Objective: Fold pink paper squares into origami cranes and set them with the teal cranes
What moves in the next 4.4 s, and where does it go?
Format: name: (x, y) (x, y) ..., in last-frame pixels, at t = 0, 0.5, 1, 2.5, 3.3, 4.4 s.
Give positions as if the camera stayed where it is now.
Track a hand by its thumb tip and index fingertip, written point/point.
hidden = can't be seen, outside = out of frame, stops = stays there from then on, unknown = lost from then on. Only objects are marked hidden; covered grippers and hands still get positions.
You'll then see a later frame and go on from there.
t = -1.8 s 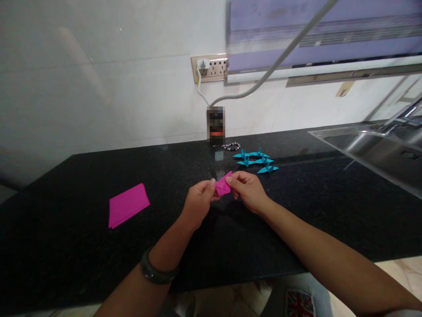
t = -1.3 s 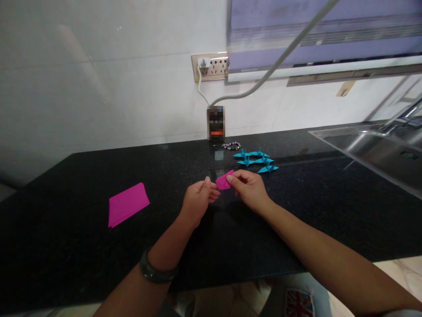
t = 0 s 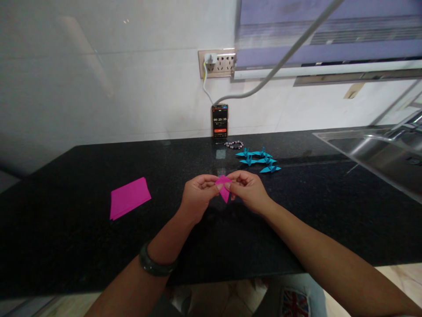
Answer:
left hand: (224, 187)/(220, 181) (222, 187)/(221, 182) (223, 185)/(222, 183) (222, 184)/(223, 187) (222, 185)/(222, 192) (223, 184)/(222, 180)
right hand: (226, 186)/(226, 182) (228, 186)/(228, 186) (227, 184)/(223, 179) (226, 182)/(229, 196) (231, 178)/(224, 173) (227, 184)/(225, 184)

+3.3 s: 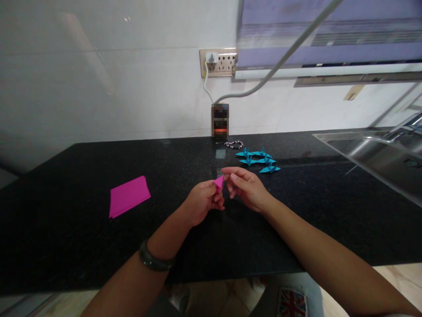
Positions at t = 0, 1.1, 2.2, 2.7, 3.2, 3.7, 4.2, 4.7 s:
folded pink origami paper: (219, 183) (223, 186) (225, 189) (222, 189) (222, 191) (223, 191) (218, 188) (222, 190)
left hand: (222, 185)/(222, 191) (222, 183)/(222, 179) (225, 184)/(225, 185) (222, 184)/(221, 183) (222, 185)/(221, 185) (221, 183)/(222, 185) (216, 180)/(217, 182) (224, 189)/(223, 198)
right hand: (231, 177)/(224, 172) (227, 183)/(225, 184) (228, 184)/(226, 183) (226, 184)/(224, 184) (224, 184)/(224, 186) (220, 188)/(224, 191) (223, 186)/(222, 191) (223, 184)/(225, 189)

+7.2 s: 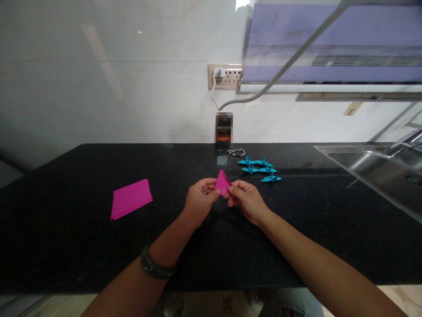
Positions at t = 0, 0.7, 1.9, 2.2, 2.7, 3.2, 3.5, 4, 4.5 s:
folded pink origami paper: (222, 184) (221, 188) (220, 184) (221, 189) (223, 192) stops
left hand: (224, 191)/(222, 183) (218, 185)/(219, 184) (218, 184)/(220, 184) (218, 183)/(221, 187) (219, 183)/(221, 191) stops

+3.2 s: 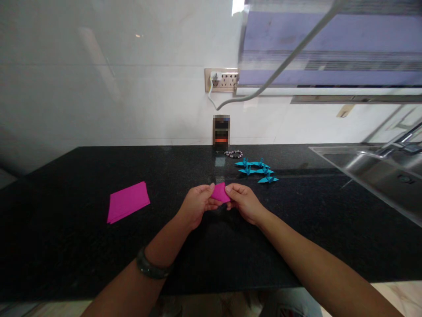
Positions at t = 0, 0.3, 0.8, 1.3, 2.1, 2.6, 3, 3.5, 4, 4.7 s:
left hand: (216, 184)/(219, 192) (216, 184)/(220, 192) (216, 185)/(219, 193) (216, 185)/(219, 193) (217, 184)/(220, 193) (218, 186)/(221, 194) (225, 197)/(224, 194) (223, 196)/(224, 193) stops
right hand: (226, 189)/(224, 196) (227, 189)/(224, 196) (227, 189)/(224, 197) (227, 189)/(225, 197) (227, 189)/(225, 197) (225, 194)/(222, 190) (229, 188)/(227, 190) (230, 189)/(226, 183) (230, 187)/(225, 186) (223, 203)/(222, 202)

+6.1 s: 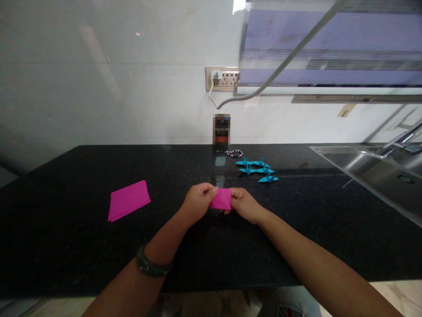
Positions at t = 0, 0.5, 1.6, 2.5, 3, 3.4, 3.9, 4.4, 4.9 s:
left hand: (219, 190)/(217, 198) (220, 190)/(221, 197) (229, 205)/(227, 189) (214, 194)/(219, 189) (216, 193)/(218, 182) (223, 197)/(220, 178) (222, 191)/(223, 192) stops
right hand: (221, 201)/(219, 206) (221, 200)/(218, 201) (224, 196)/(225, 192) (223, 193)/(223, 193) (222, 196)/(221, 197) (228, 193)/(223, 188) (233, 192)/(225, 186) (233, 191)/(225, 190) (231, 192)/(225, 192)

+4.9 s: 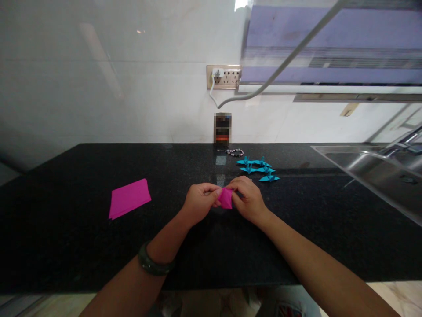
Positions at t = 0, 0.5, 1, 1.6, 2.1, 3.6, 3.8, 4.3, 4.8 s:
folded pink origami paper: (226, 198) (224, 197) (217, 200) (222, 197) (218, 195) stops
left hand: (223, 191)/(225, 192) (223, 190)/(224, 192) (221, 189)/(221, 191) (226, 194)/(225, 193) (221, 190)/(222, 190) (221, 189)/(221, 191) (219, 185)/(221, 194) (219, 185)/(223, 184) (222, 192)/(220, 184)
right hand: (232, 191)/(225, 191) (231, 192)/(224, 189) (228, 192)/(225, 197) (228, 193)/(231, 198) (226, 188)/(225, 192) (223, 196)/(223, 195) (223, 198)/(223, 196) (223, 197)/(224, 196) (224, 192)/(223, 191)

